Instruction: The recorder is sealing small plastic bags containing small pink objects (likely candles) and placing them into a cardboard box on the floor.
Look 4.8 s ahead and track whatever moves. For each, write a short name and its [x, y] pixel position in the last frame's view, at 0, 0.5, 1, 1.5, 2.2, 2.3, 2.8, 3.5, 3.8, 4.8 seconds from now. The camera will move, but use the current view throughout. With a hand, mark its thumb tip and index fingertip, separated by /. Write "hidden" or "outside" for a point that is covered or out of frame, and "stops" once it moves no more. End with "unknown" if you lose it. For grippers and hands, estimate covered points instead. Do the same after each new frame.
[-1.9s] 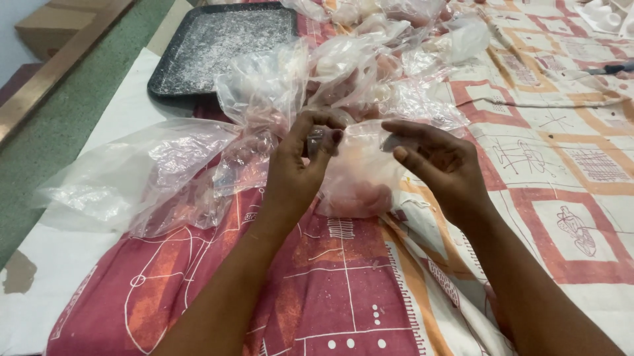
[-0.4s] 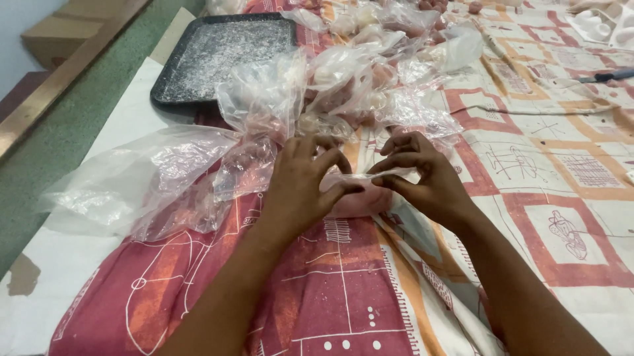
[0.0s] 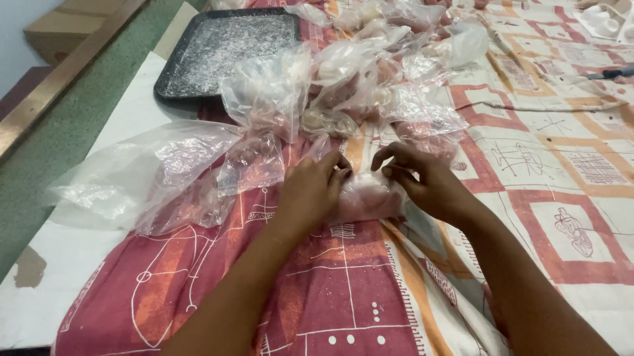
small clear bag of pink candles: [367, 196] [358, 203] [367, 194] [394, 186] [300, 296] [270, 322] outside outside outside outside
left hand: [345, 174]/[340, 158] [331, 176]/[336, 158] [351, 167]/[347, 148] [387, 211]/[391, 151] outside/[298, 301] outside/[254, 337] outside outside outside outside
right hand: [388, 176]/[378, 164] [370, 230]/[361, 184] [383, 210]/[373, 173] [388, 196]/[389, 146] [335, 266]/[315, 222] [314, 280]/[294, 239] outside outside outside outside

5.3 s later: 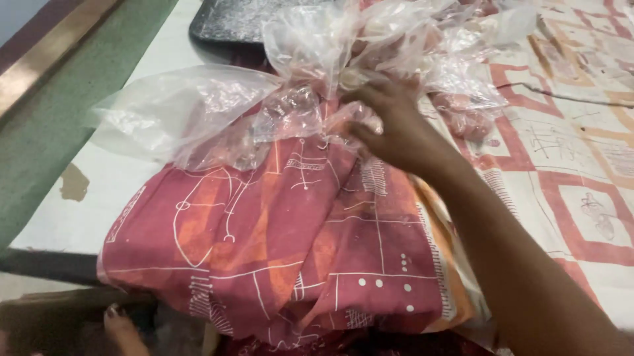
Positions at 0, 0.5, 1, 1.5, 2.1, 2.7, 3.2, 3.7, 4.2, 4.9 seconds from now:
small clear bag of pink candles: hidden hidden [406, 171] [388, 176] [357, 205] [361, 197] [356, 199] [355, 208] stops
small clear bag of pink candles: hidden hidden [399, 224] [376, 246] stops
crumpled clear bag of pink candles: [466, 117] [475, 115] [439, 199] [409, 222] stops
right hand: [343, 133]/[340, 105] [461, 121]/[471, 98] [422, 150]/[413, 143] [425, 171]/[405, 140] [401, 184]/[398, 170] [399, 170]/[385, 159] [380, 183]/[370, 166] [402, 176]/[373, 172] [378, 188]/[369, 159] [376, 192]/[366, 180]

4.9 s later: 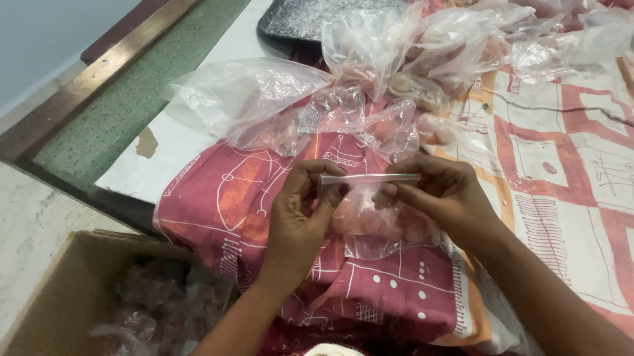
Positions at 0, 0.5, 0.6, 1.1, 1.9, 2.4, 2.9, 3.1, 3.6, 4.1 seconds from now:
small clear bag of pink candles: [367, 206] [365, 211] [364, 212] [369, 202] [373, 199] [373, 199] [372, 186] [327, 237] [180, 308] [167, 298]
left hand: [343, 189]/[340, 171] [344, 200]/[357, 176] [343, 196]/[356, 171] [325, 185]/[346, 186] [343, 197]/[357, 178] [338, 196]/[360, 167] [361, 213]/[336, 170] [316, 272]/[290, 223] [167, 318]/[175, 296] [155, 305]/[161, 292]
right hand: [395, 191]/[386, 178] [398, 198]/[388, 193] [394, 198]/[383, 191] [407, 200]/[385, 189] [397, 183]/[389, 163] [403, 187]/[394, 171] [411, 182]/[386, 159] [360, 255]/[352, 211] [188, 293]/[176, 274] [173, 277]/[167, 264]

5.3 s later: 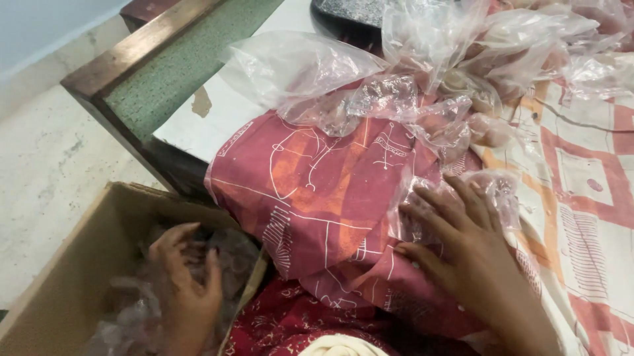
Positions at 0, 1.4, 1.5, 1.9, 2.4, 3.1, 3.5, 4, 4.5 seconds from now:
small clear bag of pink candles: [428, 213] [350, 246] [348, 241] [392, 99] [441, 110] [451, 108] [495, 88] [495, 106] [482, 112]
left hand: [214, 257]/[189, 225] [319, 229]/[323, 217] [330, 221]/[323, 209] [367, 90]/[358, 44] [429, 102]/[428, 89] [424, 99]/[439, 83] [483, 67]/[494, 47] [473, 94]/[491, 79] [449, 95]/[468, 102]
right hand: [404, 246]/[407, 203] [426, 218]/[389, 202] [420, 212]/[391, 200] [422, 87]/[423, 53] [461, 114]/[464, 104] [459, 119]/[457, 107] [504, 102]/[511, 88] [521, 100]/[521, 98] [483, 105]/[488, 101]

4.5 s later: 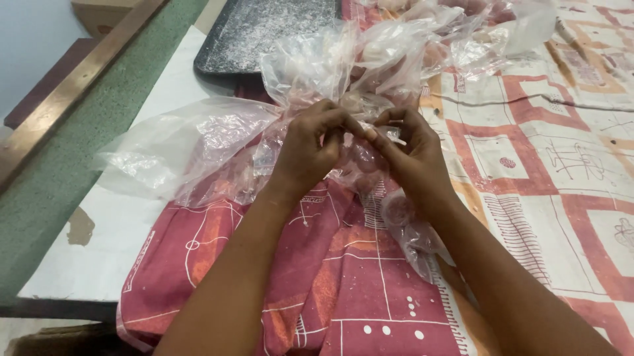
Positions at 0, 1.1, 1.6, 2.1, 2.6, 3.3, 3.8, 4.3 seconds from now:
small clear bag of pink candles: [364, 150] [358, 137] [328, 167] outside outside outside [195, 355] hidden
left hand: [339, 128]/[359, 132] [342, 125]/[348, 109] [313, 187]/[322, 151] outside/[151, 326] outside outside outside unknown
right hand: [372, 133]/[378, 124] [357, 144]/[365, 103] [346, 174]/[354, 160] outside outside outside outside [324, 247]/[316, 207]

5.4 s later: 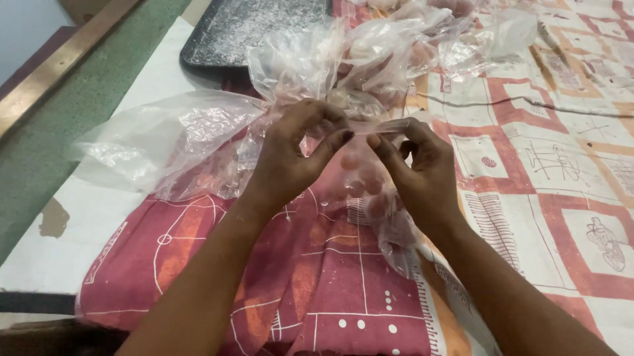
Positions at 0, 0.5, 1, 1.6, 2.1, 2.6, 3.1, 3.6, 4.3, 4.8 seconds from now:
small clear bag of pink candles: [357, 163] [346, 165] [350, 171] [345, 163] [344, 165] [349, 154] [356, 161] [352, 166] [357, 161] [368, 163]
left hand: [347, 134]/[340, 117] [349, 145]/[337, 119] [349, 151]/[338, 105] [341, 137]/[329, 99] [329, 123]/[321, 96] [338, 147]/[337, 120] [335, 136]/[337, 131] [332, 136]/[334, 129] [356, 168]/[353, 148] [352, 171]/[357, 148]
right hand: [373, 143]/[375, 137] [375, 146]/[380, 140] [374, 154]/[383, 150] [382, 141]/[380, 136] [385, 141]/[373, 128] [373, 158]/[371, 120] [388, 151]/[383, 138] [374, 164]/[377, 149] [362, 177]/[368, 138] [377, 167]/[386, 151]

